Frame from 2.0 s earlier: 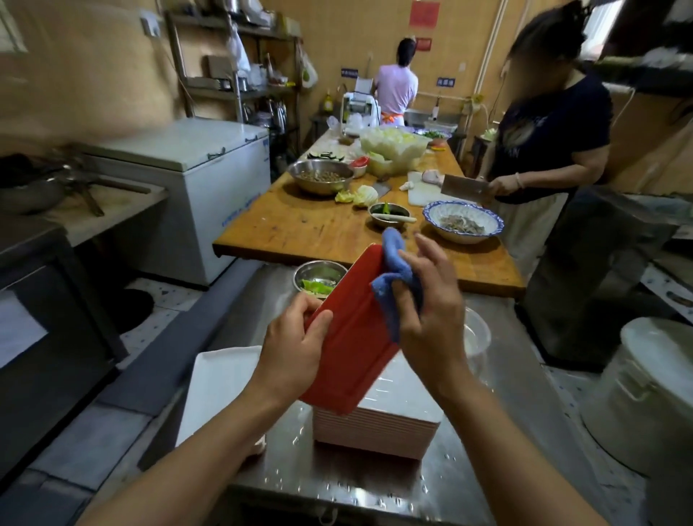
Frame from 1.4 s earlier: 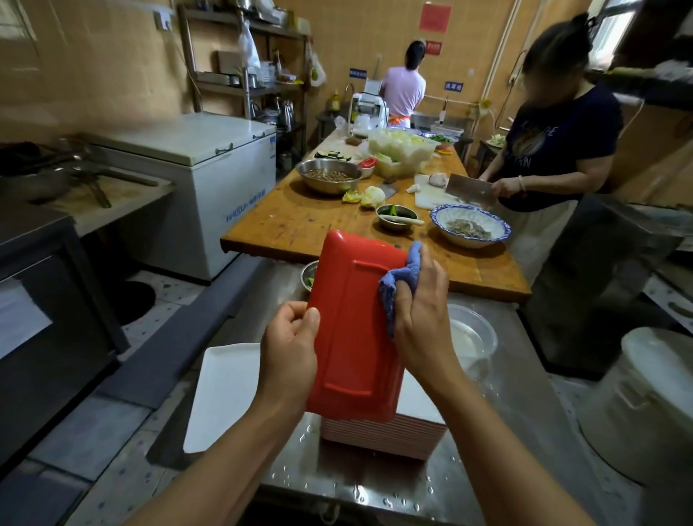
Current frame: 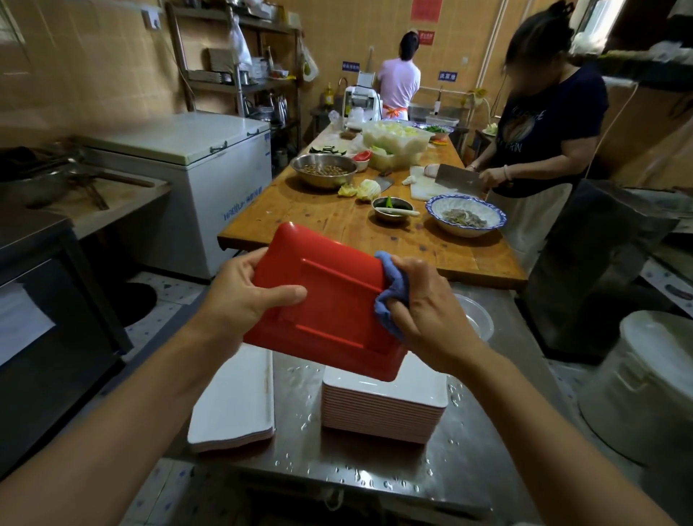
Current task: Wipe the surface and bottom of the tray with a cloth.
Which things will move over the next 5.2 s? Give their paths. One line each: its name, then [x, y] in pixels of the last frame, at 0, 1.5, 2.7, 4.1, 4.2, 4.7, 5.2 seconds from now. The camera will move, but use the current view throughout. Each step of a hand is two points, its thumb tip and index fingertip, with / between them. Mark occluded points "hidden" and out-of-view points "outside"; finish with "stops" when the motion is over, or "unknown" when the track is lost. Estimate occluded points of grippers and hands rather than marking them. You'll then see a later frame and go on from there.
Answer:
blue cloth: [390, 293] [327, 300] [305, 343] [348, 358] [338, 364] [370, 340] [428, 374]
red and white rectangular tray: [325, 302] [274, 326] [222, 390] [234, 382] stops
left hand: [308, 294]/[307, 256] [244, 310]/[248, 306] [216, 458]/[228, 431] [319, 368]/[328, 343] [323, 370]/[327, 340] [328, 375]/[329, 348] [329, 373]/[330, 348]
right hand: [386, 292]/[388, 267] [324, 305]/[322, 281] [310, 337]/[302, 328] [351, 358]/[352, 353] [340, 366]/[342, 358] [368, 346]/[368, 336] [426, 392]/[418, 385]

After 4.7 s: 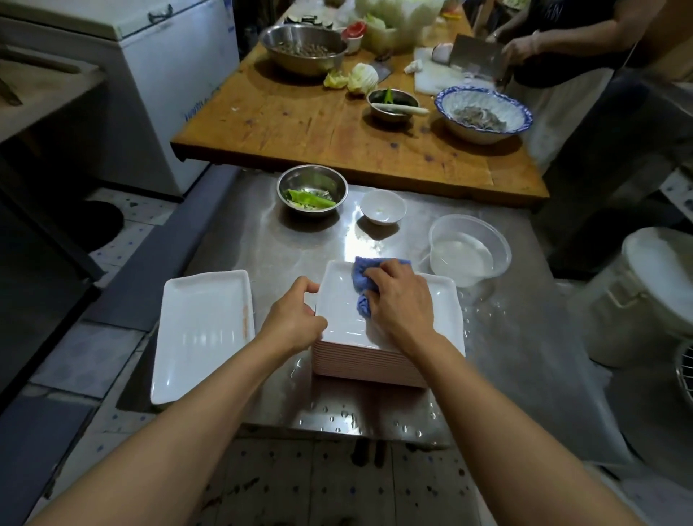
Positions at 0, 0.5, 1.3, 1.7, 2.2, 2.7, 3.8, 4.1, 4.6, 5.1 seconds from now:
blue cloth: [370, 280] [442, 322] [350, 291] [429, 302] [420, 343] [477, 343] [506, 231] [378, 175] [437, 229] [451, 285]
red and white rectangular tray: [390, 308] [390, 308] [390, 308] [390, 308] [390, 308] [391, 310] [396, 269] [372, 293] [374, 272] [390, 266]
left hand: [319, 324]/[320, 291] [320, 323]/[320, 291] [319, 325]/[321, 293] [320, 324]/[321, 295] [319, 326]/[318, 293] [396, 347]/[389, 315] [360, 246]/[359, 254] [323, 241]/[328, 248] [312, 229]/[318, 230] [353, 250]/[278, 162]
right hand: [368, 288]/[367, 274] [440, 343]/[429, 333] [344, 309]/[343, 281] [427, 316]/[421, 304] [434, 354]/[420, 333] [497, 334]/[482, 339] [515, 222]/[526, 198] [376, 203]/[366, 135] [433, 230]/[458, 183] [424, 271]/[486, 217]

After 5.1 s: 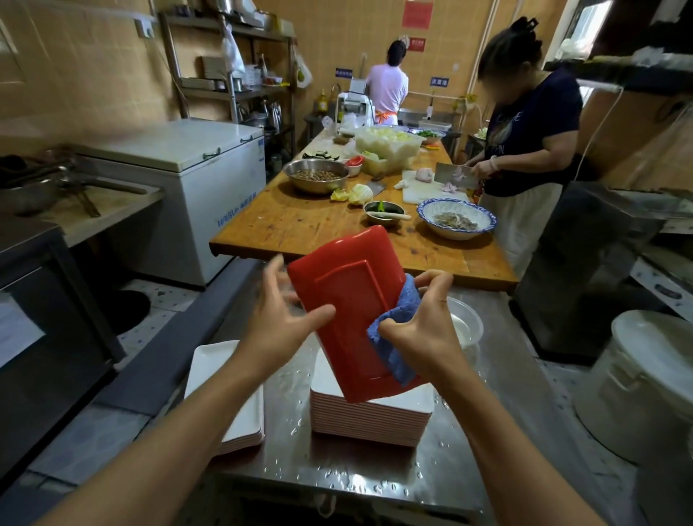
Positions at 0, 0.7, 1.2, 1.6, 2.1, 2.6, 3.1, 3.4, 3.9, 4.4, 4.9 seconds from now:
blue cloth: [396, 328] [371, 281] [410, 291] [391, 318] [316, 300] [342, 321] [299, 342] [306, 350] [336, 361] [361, 357] [331, 351]
red and white rectangular tray: [357, 314] [363, 319] [340, 308] [340, 305] [330, 309] [260, 319] [212, 369] [214, 389] [222, 393] stops
left hand: [334, 305]/[292, 255] [352, 304]/[349, 265] [305, 297]/[303, 269] [315, 298]/[310, 294] [292, 291]/[301, 293] [216, 308]/[219, 311] [212, 380]/[218, 370] [208, 436]/[216, 423] [234, 441]/[230, 420] [279, 389]/[261, 393] [312, 377]/[319, 343]
right hand: [380, 319]/[412, 284] [367, 291]/[368, 251] [409, 304]/[409, 265] [379, 345]/[381, 298] [310, 311]/[309, 268] [344, 312]/[335, 301] [305, 321]/[292, 316] [312, 332]/[300, 324] [343, 346]/[332, 338] [365, 343]/[362, 333] [333, 356]/[331, 343]

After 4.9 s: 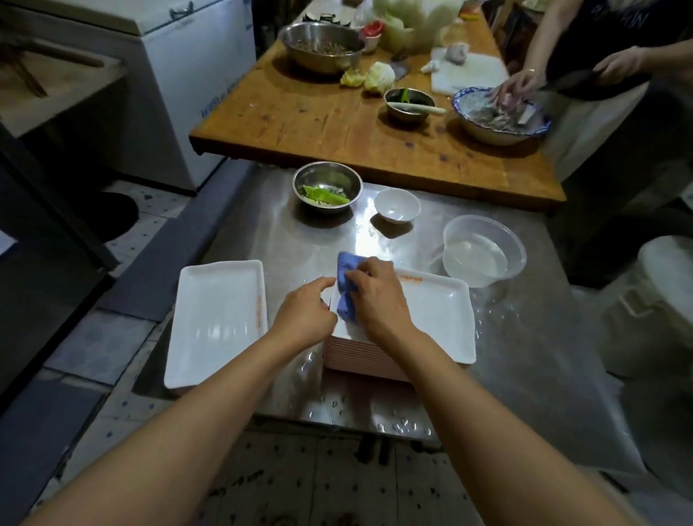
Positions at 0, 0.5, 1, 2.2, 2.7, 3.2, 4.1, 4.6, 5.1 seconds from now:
blue cloth: [349, 284] [443, 290] [409, 339] [348, 307] [414, 335] [486, 346] [543, 296] [347, 191] [413, 222]
red and white rectangular tray: [405, 312] [405, 312] [405, 312] [405, 312] [405, 312] [414, 317] [444, 272] [352, 327] [350, 307]
left hand: [327, 315]/[334, 274] [327, 319]/[336, 282] [329, 321]/[336, 283] [319, 314]/[334, 281] [331, 315]/[339, 282] [391, 330]/[382, 304] [397, 255]/[388, 256] [304, 263]/[303, 267] [294, 255]/[295, 257]
right hand: [352, 291]/[349, 274] [440, 298]/[441, 285] [422, 358]/[406, 342] [351, 314]/[342, 296] [424, 339]/[420, 334] [500, 334]/[487, 340] [556, 284]/[562, 284] [347, 215]/[339, 132] [415, 217]/[450, 146]

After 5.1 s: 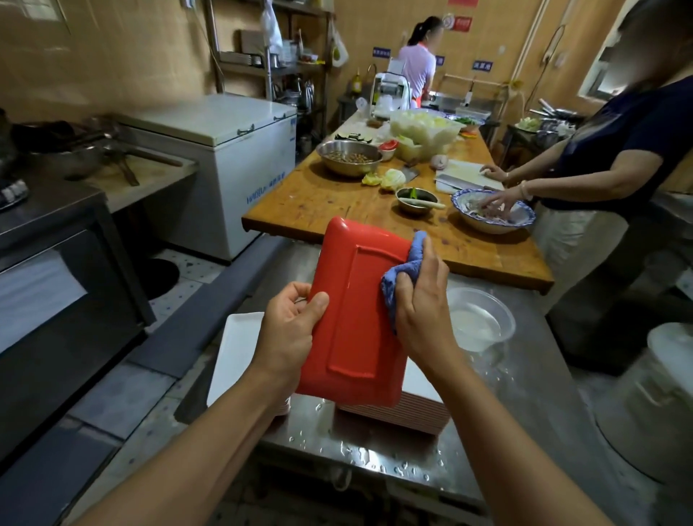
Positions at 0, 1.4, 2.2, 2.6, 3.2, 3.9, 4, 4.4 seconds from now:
blue cloth: [402, 277] [386, 289] [391, 316] [323, 307] [360, 308] [335, 335] [336, 336] [350, 345]
red and white rectangular tray: [357, 312] [344, 314] [350, 307] [343, 292] [280, 308] [241, 348] [244, 355] [250, 364]
left hand: [326, 290]/[326, 292] [334, 309]/[329, 257] [324, 289]/[323, 291] [309, 282]/[320, 289] [243, 296]/[244, 297] [239, 391]/[247, 376] [232, 416]/[244, 392] [258, 405]/[260, 384]
right hand: [402, 273]/[423, 232] [384, 293]/[379, 247] [385, 341]/[380, 299] [310, 327]/[312, 277] [362, 290]/[355, 286] [343, 313]/[339, 314] [343, 315]/[339, 317] [355, 323]/[352, 323]

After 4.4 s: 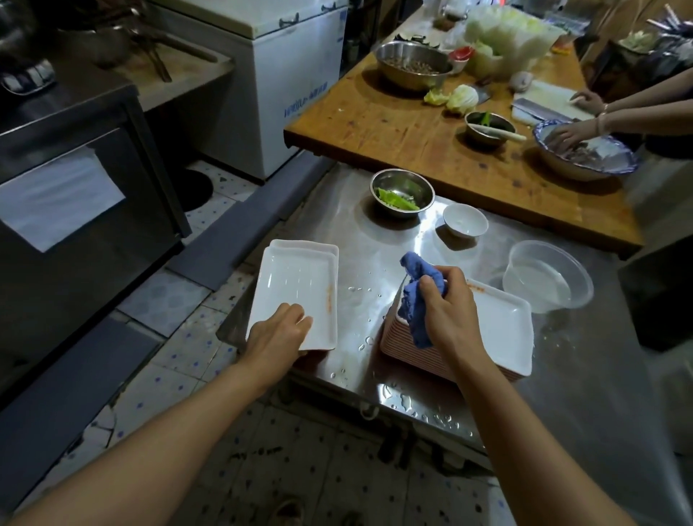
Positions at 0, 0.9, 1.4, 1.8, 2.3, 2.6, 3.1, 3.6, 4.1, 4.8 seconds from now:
blue cloth: [418, 295] [443, 278] [444, 285] [499, 315] [432, 333] [410, 313] [487, 315] [449, 330] [530, 359] [575, 369]
left hand: [304, 340]/[305, 318] [404, 306]/[404, 278] [395, 313]/[402, 283] [393, 312]/[404, 285] [397, 307]/[406, 285] [395, 297]/[408, 285] [395, 312]/[403, 288] [394, 310]/[402, 287] [403, 301]/[400, 280] [451, 348]/[464, 344]
right hand: [428, 271]/[423, 270] [449, 272]/[448, 266] [438, 289]/[438, 278] [501, 313]/[504, 302] [440, 337]/[435, 320] [418, 302]/[409, 298] [499, 309]/[500, 301] [457, 336]/[449, 319] [536, 360]/[539, 353] [602, 367]/[588, 356]

